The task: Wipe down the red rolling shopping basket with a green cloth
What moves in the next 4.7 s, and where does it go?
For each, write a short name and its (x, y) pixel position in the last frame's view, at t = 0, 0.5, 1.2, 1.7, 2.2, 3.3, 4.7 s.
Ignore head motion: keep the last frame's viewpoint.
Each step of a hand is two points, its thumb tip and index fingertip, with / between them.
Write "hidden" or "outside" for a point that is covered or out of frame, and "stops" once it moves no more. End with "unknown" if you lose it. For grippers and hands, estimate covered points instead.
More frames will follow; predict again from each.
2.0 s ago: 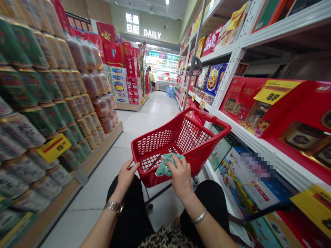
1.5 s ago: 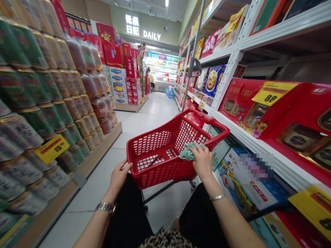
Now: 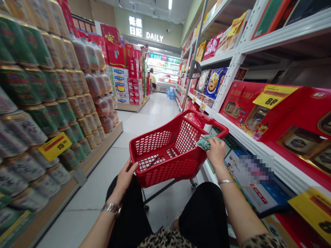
green cloth: (205, 142) (203, 143) (175, 158) (145, 175) (146, 175) (164, 163) (206, 150)
right hand: (211, 149)/(205, 141) (209, 150)/(204, 140) (182, 167)/(174, 156) (151, 182)/(144, 173) (150, 177)/(142, 169) (170, 169)/(162, 157) (206, 154)/(210, 146)

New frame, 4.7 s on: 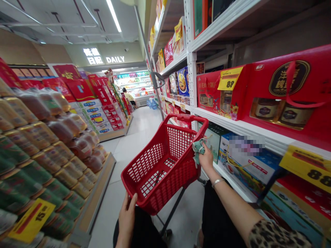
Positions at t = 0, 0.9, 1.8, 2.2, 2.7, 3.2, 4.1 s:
green cloth: (199, 148) (181, 167) (152, 209) (144, 220) (162, 206) (183, 178) (194, 160)
right hand: (200, 152)/(201, 142) (186, 174)/(181, 162) (159, 215)/(151, 202) (143, 232)/(141, 229) (162, 208)/(158, 209) (184, 180)/(179, 181) (199, 168)/(193, 159)

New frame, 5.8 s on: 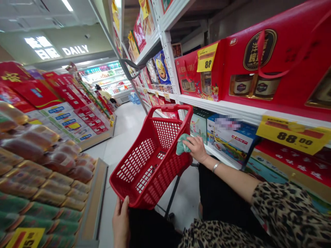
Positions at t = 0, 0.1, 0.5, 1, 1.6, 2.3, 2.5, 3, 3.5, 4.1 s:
red rolling shopping basket: (153, 158) (153, 158) (152, 157) (152, 156) (151, 158) (150, 157) (149, 156) (151, 153) (156, 152) (162, 153)
green cloth: (183, 144) (184, 136) (185, 128) (186, 148) (186, 113) (185, 135) (185, 144) (183, 162) (172, 178) (187, 155)
left hand: (127, 197)/(121, 193) (126, 197)/(121, 193) (126, 196)/(123, 193) (125, 196)/(124, 194) (118, 196)/(117, 194) (116, 194)/(116, 190) (117, 192)/(116, 188) (121, 188)/(119, 184) (124, 186)/(121, 182) (126, 185)/(125, 180)
right hand: (189, 145)/(182, 142) (191, 137)/(184, 133) (190, 135)/(184, 126) (192, 155)/(185, 148) (193, 117)/(187, 109) (190, 143)/(184, 134) (190, 153)/(185, 144) (183, 169)/(180, 162) (179, 184)/(173, 178) (191, 161)/(187, 155)

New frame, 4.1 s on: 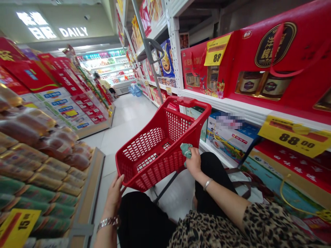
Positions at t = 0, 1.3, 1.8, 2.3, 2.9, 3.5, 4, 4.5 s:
red rolling shopping basket: (160, 146) hidden (156, 148) (155, 143) (154, 143) (152, 144) (151, 145) (147, 145)
green cloth: (186, 150) (179, 137) (194, 116) (186, 122) (177, 133) (166, 151) (181, 138) (170, 151)
right hand: (189, 156)/(186, 150) (181, 138)/(176, 138) (200, 114)/(195, 116) (193, 122)/(188, 124) (180, 133)/(175, 136) (173, 149)/(164, 149) (195, 138)/(180, 134) (179, 148)/(168, 148)

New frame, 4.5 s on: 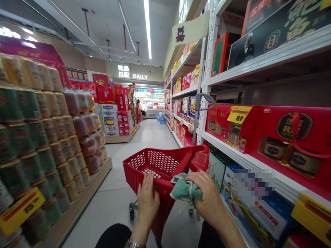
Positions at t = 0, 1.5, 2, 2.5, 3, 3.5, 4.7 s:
red rolling shopping basket: (163, 172) (157, 176) (157, 176) (155, 177) (155, 176) (155, 176) (159, 176)
green cloth: (184, 187) (199, 160) (181, 187) (163, 200) (178, 186) (195, 157) (200, 156)
left hand: (150, 190)/(154, 173) (151, 203)/(148, 184) (151, 202)/(147, 184) (147, 202)/(145, 185) (146, 202)/(144, 184) (147, 201)/(144, 185) (143, 201)/(141, 182)
right hand: (193, 188)/(183, 184) (207, 167)/(196, 158) (193, 197)/(178, 184) (160, 231)/(154, 207) (185, 197)/(176, 185) (198, 154)/(192, 154) (203, 154)/(199, 157)

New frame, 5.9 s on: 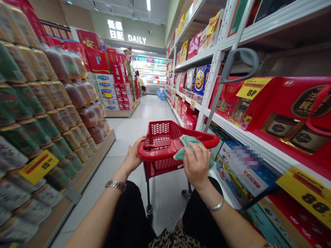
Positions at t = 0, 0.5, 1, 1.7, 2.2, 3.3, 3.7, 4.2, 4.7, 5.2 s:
red rolling shopping basket: (170, 146) (170, 144) (171, 141) (168, 148) (166, 146) (159, 144) (158, 143) (153, 141) stops
green cloth: (190, 147) (165, 154) (158, 155) (202, 139) (198, 141) (178, 153) (189, 149) (165, 153) (185, 145) (184, 109)
right hand: (187, 154)/(182, 147) (131, 158)/(127, 152) (149, 165)/(152, 147) (200, 137)/(200, 133) (198, 138)/(199, 139) (176, 162)/(177, 151) (192, 147)/(190, 142) (159, 158)/(159, 149) (190, 140)/(190, 134) (184, 102)/(190, 97)

